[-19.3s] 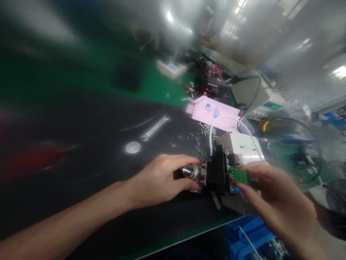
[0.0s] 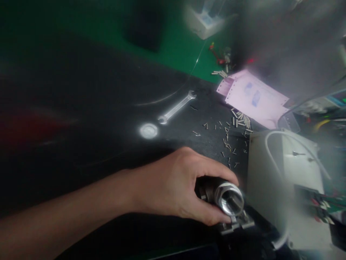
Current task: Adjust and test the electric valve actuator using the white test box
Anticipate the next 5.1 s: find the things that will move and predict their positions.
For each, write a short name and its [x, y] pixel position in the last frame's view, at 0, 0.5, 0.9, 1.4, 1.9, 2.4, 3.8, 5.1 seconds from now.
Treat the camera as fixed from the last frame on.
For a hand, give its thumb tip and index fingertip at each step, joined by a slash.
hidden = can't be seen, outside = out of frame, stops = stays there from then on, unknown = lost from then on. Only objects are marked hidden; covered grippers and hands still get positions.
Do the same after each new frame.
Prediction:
black electric valve actuator with metal valve: [246, 217] [251, 216] [257, 204] [244, 174] [238, 164] [245, 173] [227, 186] [199, 171]
white test box: [289, 191] [289, 191] [289, 191] [289, 191] [289, 191] [289, 191] [289, 191] [308, 202]
left hand: [228, 224]/[242, 191] [233, 216]/[243, 182] [233, 179]/[235, 149] [221, 143]/[223, 126] [215, 130]/[223, 126] [238, 235]/[234, 144] [232, 170]/[229, 133] [169, 204]/[213, 132]

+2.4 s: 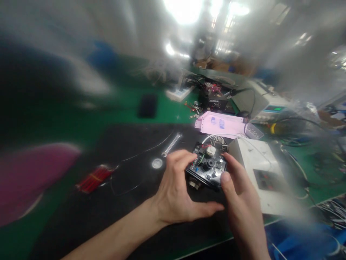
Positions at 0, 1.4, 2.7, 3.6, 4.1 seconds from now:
black electric valve actuator with metal valve: [207, 167] [200, 176] [188, 176] [186, 173] [191, 177]
white test box: [258, 173] [258, 173] [271, 181] [256, 177] [256, 177]
left hand: [216, 205]/[192, 154] [191, 163]/[195, 150] [174, 196]/[192, 152] [175, 188]/[189, 149] [183, 205]/[195, 156]
right hand: [223, 171]/[226, 155] [190, 192]/[205, 177] [292, 243]/[320, 226] [284, 161]/[282, 154] [263, 156]/[265, 154]

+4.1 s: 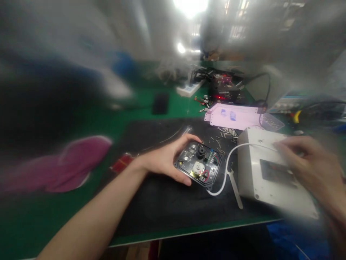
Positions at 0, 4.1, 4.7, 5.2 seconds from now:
black electric valve actuator with metal valve: [198, 163] [200, 163] [197, 156] [196, 147]
left hand: [190, 186]/[202, 144] [184, 186]/[200, 143] [186, 171]/[199, 137] [185, 152]/[195, 129]

